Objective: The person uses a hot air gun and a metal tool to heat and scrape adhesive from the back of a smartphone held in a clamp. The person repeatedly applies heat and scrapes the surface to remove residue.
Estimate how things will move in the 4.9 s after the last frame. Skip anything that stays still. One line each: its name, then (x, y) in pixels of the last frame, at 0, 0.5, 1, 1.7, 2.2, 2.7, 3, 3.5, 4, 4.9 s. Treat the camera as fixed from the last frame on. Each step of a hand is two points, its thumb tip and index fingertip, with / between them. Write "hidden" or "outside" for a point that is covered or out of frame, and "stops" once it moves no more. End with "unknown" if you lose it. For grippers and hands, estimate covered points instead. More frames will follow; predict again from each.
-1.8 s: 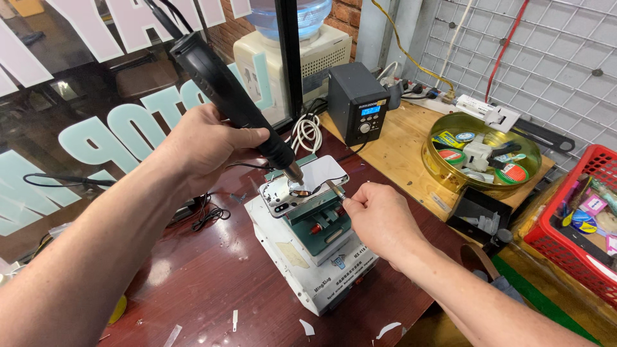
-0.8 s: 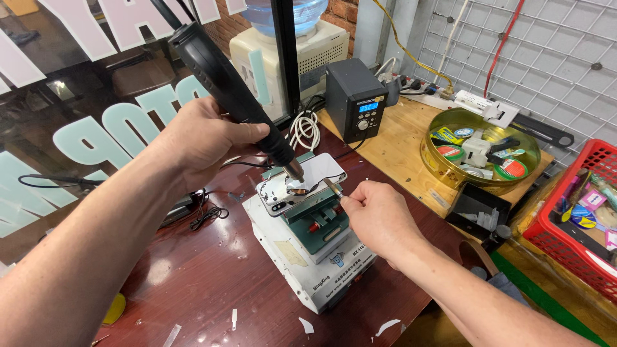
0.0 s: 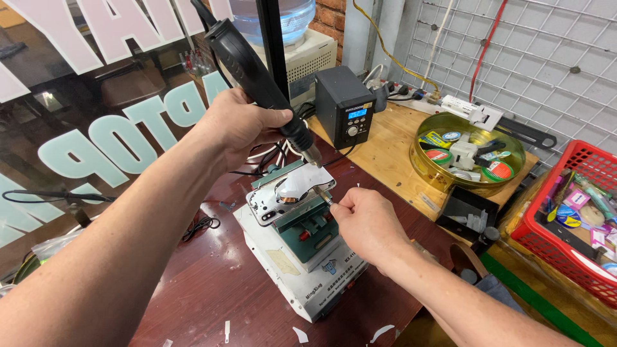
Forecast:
black hot air gun: (262, 89) (267, 84) (270, 87) (233, 96) (265, 87) (237, 94) (235, 96) (219, 99) (226, 103) (234, 105)
left hand: (288, 115)/(284, 105) (291, 113)/(286, 101) (296, 117)/(294, 105) (259, 125)/(257, 111) (288, 116)/(285, 104) (265, 125)/(264, 113) (264, 124)/(262, 112) (248, 123)/(249, 115) (257, 128)/(255, 118) (262, 130)/(261, 121)

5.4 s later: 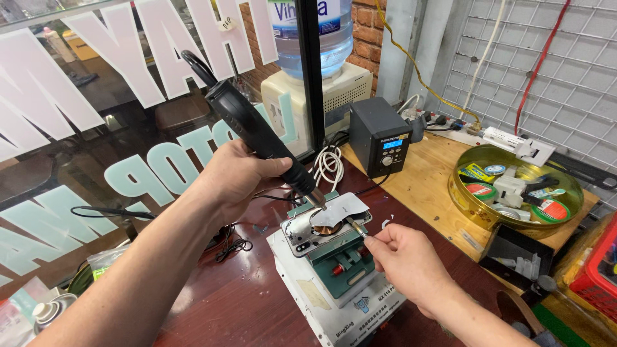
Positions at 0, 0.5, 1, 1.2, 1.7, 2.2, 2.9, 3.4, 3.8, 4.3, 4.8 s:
black hot air gun: (262, 141) (220, 172) (213, 179) (209, 190) (207, 197) (207, 201) (210, 204) (208, 208) (208, 168) (267, 139) (273, 137)
metal scraper knife: (360, 230) (362, 227) (355, 204) (356, 204) (366, 164) (345, 148) (409, 186) (390, 203) (366, 221) (358, 220) (357, 217)
phone back glass piece: (340, 209) (341, 206) (330, 195) (327, 193) (326, 192) (329, 187) (393, 223) (417, 235) stops
left hand: (287, 163)/(289, 157) (242, 190)/(244, 183) (236, 197)/(241, 192) (233, 206)/(236, 200) (229, 212)/(232, 205) (232, 215)/(234, 210) (234, 220)/(234, 215) (231, 225)/(233, 221) (235, 187)/(235, 185) (293, 153)/(290, 150) (300, 155)/(298, 148)
right hand: (366, 242)/(368, 255) (366, 234)/(371, 249) (360, 208)/(365, 219) (359, 207)/(366, 218) (367, 178)/(378, 183) (346, 167)/(354, 166) (405, 192)/(408, 203) (401, 215)/(397, 208) (373, 231)/(373, 225) (366, 227)/(373, 232) (368, 225)/(375, 230)

